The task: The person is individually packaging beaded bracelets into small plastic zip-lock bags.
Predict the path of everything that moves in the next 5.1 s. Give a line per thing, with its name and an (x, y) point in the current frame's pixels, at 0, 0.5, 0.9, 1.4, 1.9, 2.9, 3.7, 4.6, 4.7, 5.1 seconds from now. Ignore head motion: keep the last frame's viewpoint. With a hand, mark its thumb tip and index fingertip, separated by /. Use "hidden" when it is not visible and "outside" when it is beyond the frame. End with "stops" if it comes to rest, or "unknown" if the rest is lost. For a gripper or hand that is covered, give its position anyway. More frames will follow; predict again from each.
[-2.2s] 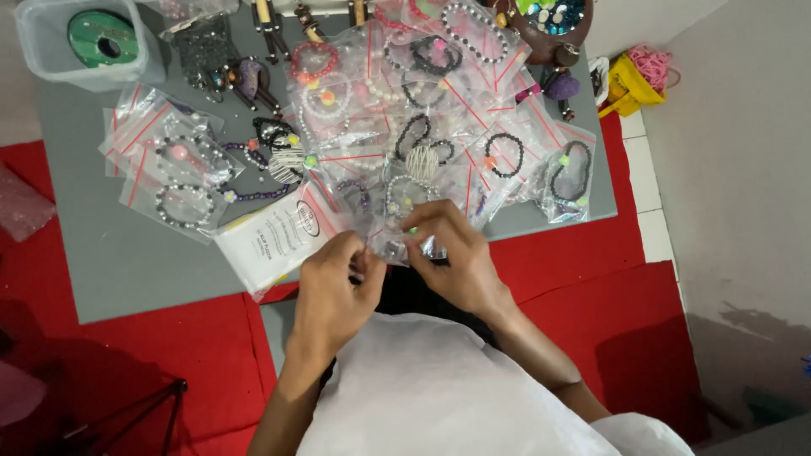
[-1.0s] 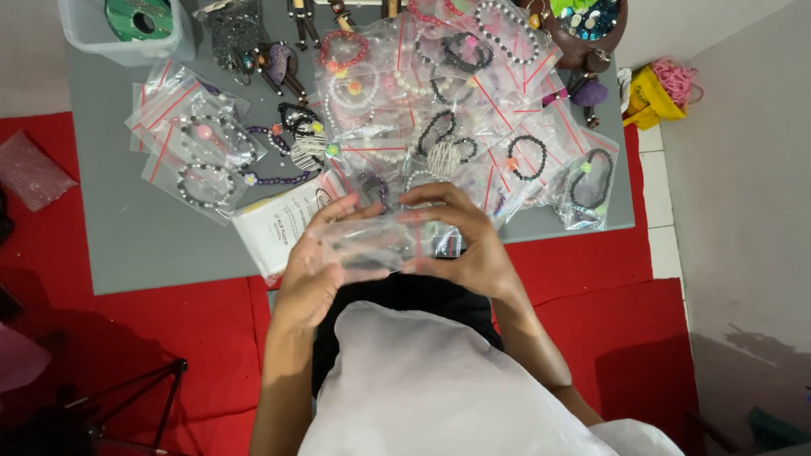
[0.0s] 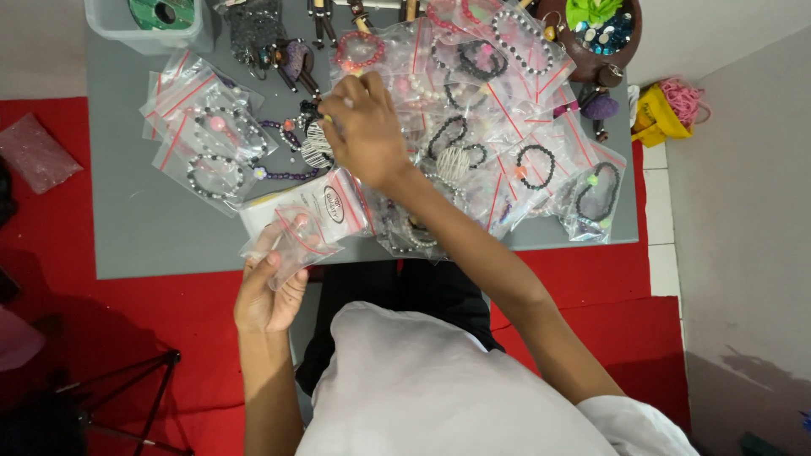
clear zip-lock bag: (291, 246) (283, 249) (284, 249) (299, 228) (337, 197) (385, 176) (403, 173) (412, 204) (413, 209) (419, 209)
white bead bracelet with orange charm: (302, 130) (302, 123) (303, 117) (303, 108) (383, 160) (384, 186) (395, 196) hidden hidden hidden
black bead bracelet with yellow charm: (312, 114) (289, 161) (301, 153) stops
left hand: (276, 255)/(286, 221) (267, 260)/(272, 227) (269, 259)/(274, 227) (291, 236)/(288, 207) (332, 209)/(322, 174) (379, 221)/(356, 155) (384, 214)/(376, 182) (393, 202)/(375, 165) (397, 199)/(388, 178) (399, 203)/(402, 202)
right hand: (321, 120)/(323, 114) (290, 149)/(302, 153) (278, 144)/(299, 126) (320, 93)/(314, 99) (402, 140)/(389, 137) (421, 142)/(414, 131) (455, 153)/(458, 147) (437, 189)/(441, 181) (434, 197)/(436, 188) (422, 210)/(423, 189)

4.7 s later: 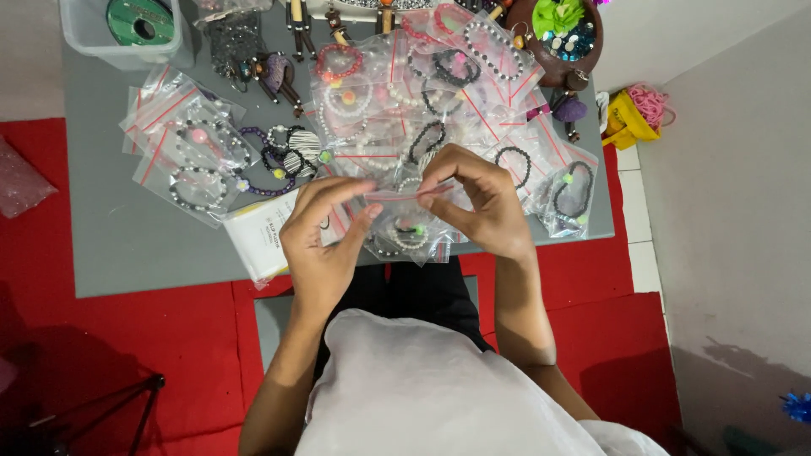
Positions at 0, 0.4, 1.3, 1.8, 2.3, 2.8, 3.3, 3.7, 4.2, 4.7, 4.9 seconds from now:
clear zip-lock bag: (398, 213) (404, 211) (402, 227) (400, 230) (402, 228) (398, 227) (400, 234) (404, 235) (415, 236) (423, 222) (424, 188)
white bead bracelet with orange charm: hidden hidden hidden hidden hidden hidden hidden hidden hidden (415, 233) (402, 221)
left hand: (383, 203)/(373, 184) (384, 206)/(387, 205) (391, 214)/(397, 221) (384, 218)/(387, 224) (382, 214)/(384, 221) (373, 215)/(374, 220) (377, 222)/(379, 229) (386, 225)/(385, 232) (402, 224)/(413, 237) (415, 257)/(386, 177) (389, 242)/(375, 219)
right hand: (418, 200)/(419, 191) (407, 213)/(407, 192) (399, 219)/(404, 217) (410, 215)/(415, 217) (414, 212)/(420, 214) (420, 210)/(425, 210) (418, 222)/(419, 218) (405, 233)/(409, 222) (415, 228)/(419, 231) (450, 216)/(452, 212) (486, 178)/(490, 188)

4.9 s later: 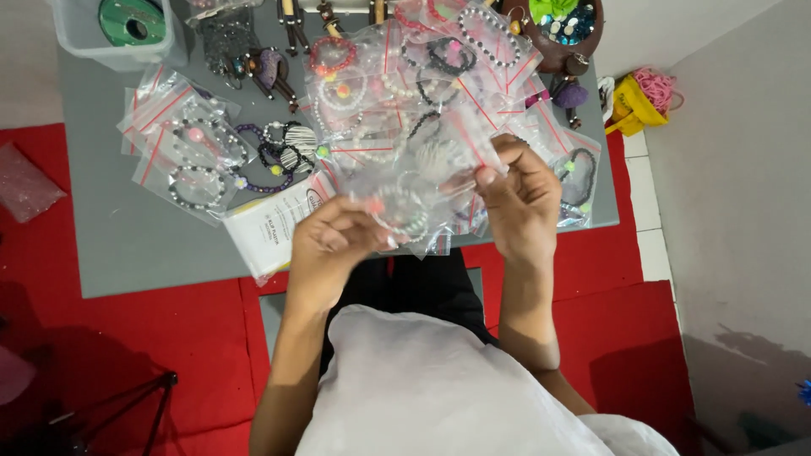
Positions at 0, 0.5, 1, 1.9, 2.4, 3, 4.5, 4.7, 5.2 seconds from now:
clear zip-lock bag: (421, 180) (410, 194) (408, 199) (407, 199) (397, 198) (388, 186) (231, 136) stops
white bead bracelet with orange charm: (399, 214) (384, 194) (391, 205) (380, 199) (395, 215) (386, 211) (227, 142) stops
pack of zip-lock bags with white label: (274, 228) (274, 228) (274, 228) (274, 228) (274, 228) (274, 228) (294, 214) (298, 218) (300, 220)
left hand: (387, 236)/(372, 212) (343, 196)/(345, 172) (367, 205)/(341, 174) (374, 220)/(370, 181) (370, 218)/(375, 195) (362, 218)/(357, 200) (332, 239)/(308, 199) (339, 245)/(322, 205) (344, 243)/(331, 206)
right hand: (482, 167)/(487, 177) (441, 226)/(441, 213) (443, 231)/(446, 227) (457, 198)/(454, 183) (451, 166)/(447, 152) (429, 151)/(426, 140) (383, 208)/(369, 199) (367, 220)/(359, 210) (376, 211)/(372, 208)

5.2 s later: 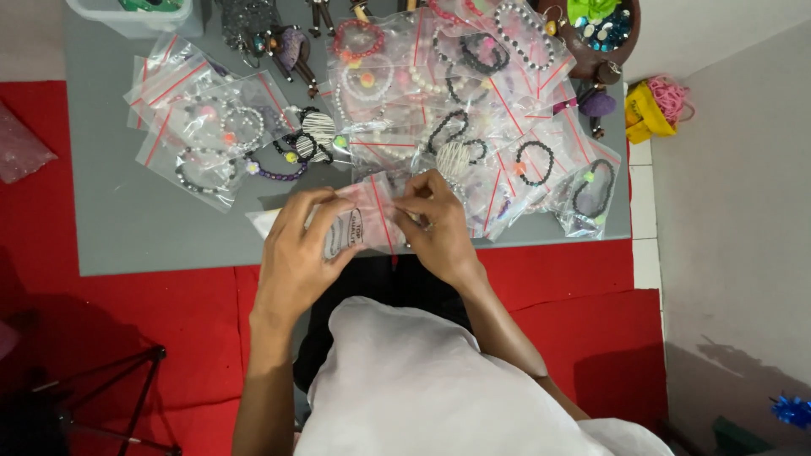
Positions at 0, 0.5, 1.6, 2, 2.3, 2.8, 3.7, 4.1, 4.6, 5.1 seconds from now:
pack of zip-lock bags with white label: (327, 223) (313, 210) (296, 220) stops
clear zip-lock bag: (384, 209) (389, 202) (411, 233) (408, 239) (417, 233) (403, 236) (419, 251) (400, 240) (357, 243) (329, 269)
left hand: (361, 241)/(352, 204) (338, 230)/(327, 189) (414, 251)/(405, 241) (404, 248)/(398, 247) (400, 249)/(395, 264) (378, 238)/(375, 255) (381, 254)/(376, 204) (369, 245)/(353, 243) (346, 253)/(349, 244) (317, 275)/(315, 269)
right hand: (395, 211)/(392, 207) (417, 201)/(411, 179) (395, 256)/(403, 250) (405, 253)/(410, 247) (410, 260)/(416, 256) (427, 231)/(427, 240) (435, 264)/(435, 238) (420, 251)/(422, 224) (393, 201)/(387, 194) (323, 151)/(317, 155)

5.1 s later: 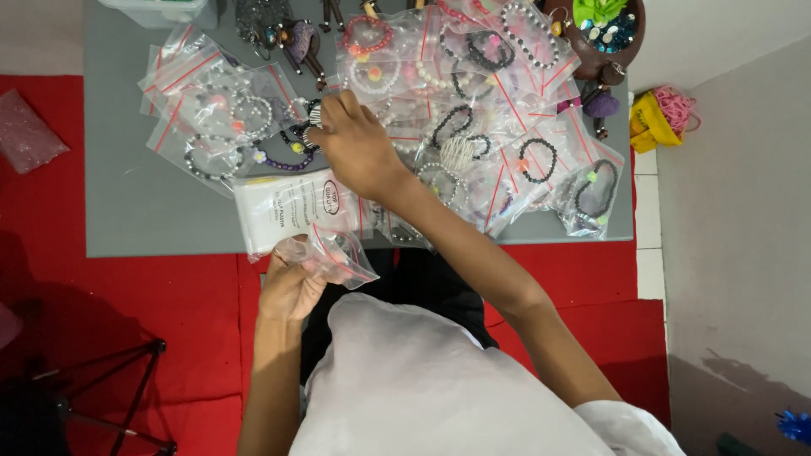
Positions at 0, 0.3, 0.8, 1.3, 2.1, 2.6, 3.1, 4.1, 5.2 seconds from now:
clear zip-lock bag: (329, 257) (326, 256) (340, 225) (340, 269) (341, 267) (340, 262) (350, 238) (361, 259) (354, 263)
black bead bracelet with yellow charm: (303, 137) (326, 136) (402, 123) (306, 157) (296, 172) stops
bracelet with zebra-striped disc: (316, 114) (316, 114) (316, 114) (316, 117) (315, 120) (360, 91) (422, 103) (348, 150) hidden
purple bead bracelet with flower charm: (284, 149) (284, 149) (284, 149) (284, 149) (284, 149) (284, 149) (284, 149) (284, 149) (266, 153)
left hand: (318, 262)/(316, 256) (311, 261)/(319, 259) (321, 237)/(331, 231) (325, 278)/(327, 262) (321, 275)/(351, 259) (317, 269)/(353, 259) (327, 247)/(349, 224) (341, 269)/(357, 255) (332, 270)/(351, 252)
right hand: (328, 141)/(322, 144) (324, 125)/(326, 130) (408, 97)/(402, 98) (318, 145)/(309, 138) (327, 108)/(334, 122) (375, 69)/(372, 82) (435, 74)/(437, 90) (358, 148)/(355, 130) (284, 170)/(278, 151)

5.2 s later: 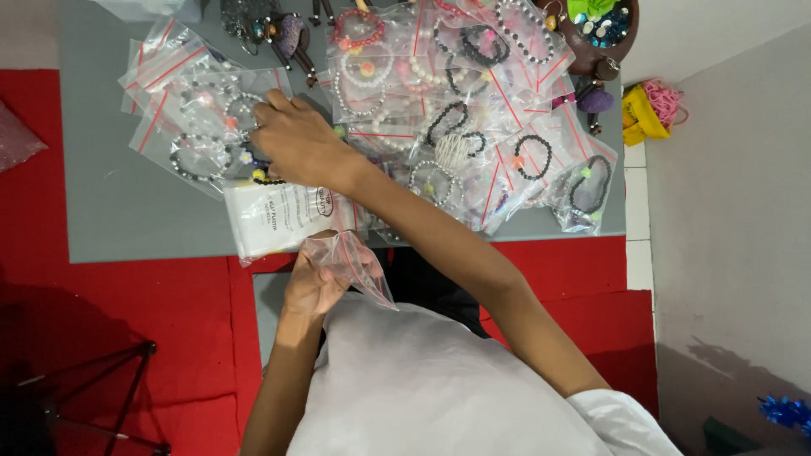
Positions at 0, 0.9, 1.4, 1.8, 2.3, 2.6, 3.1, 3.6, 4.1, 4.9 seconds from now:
clear zip-lock bag: (351, 265) (356, 267) (368, 269) (369, 259) (373, 199) (381, 186) (380, 187) (374, 185) (381, 181) (376, 176)
purple bead bracelet with flower charm: (257, 152) (333, 80) (417, 104) (447, 129) (495, 118) (512, 146) (478, 167) (451, 164) (479, 150) (458, 165)
left hand: (329, 273)/(348, 254) (334, 276)/(369, 259) (351, 275)/(358, 267) (351, 260)/(363, 242) (359, 212)/(361, 191) (363, 192)/(384, 176) (364, 188)/(378, 181) (367, 184)/(391, 155) (369, 186)/(384, 164) (385, 190)/(381, 185)
right hand: (277, 170)/(270, 150) (330, 74)/(328, 78) (430, 86)/(412, 84) (463, 101)/(438, 94) (519, 86)/(509, 72) (539, 107)/(539, 95) (502, 130)/(501, 118) (470, 131)/(462, 114) (496, 126)/(501, 90) (512, 113)/(478, 113)

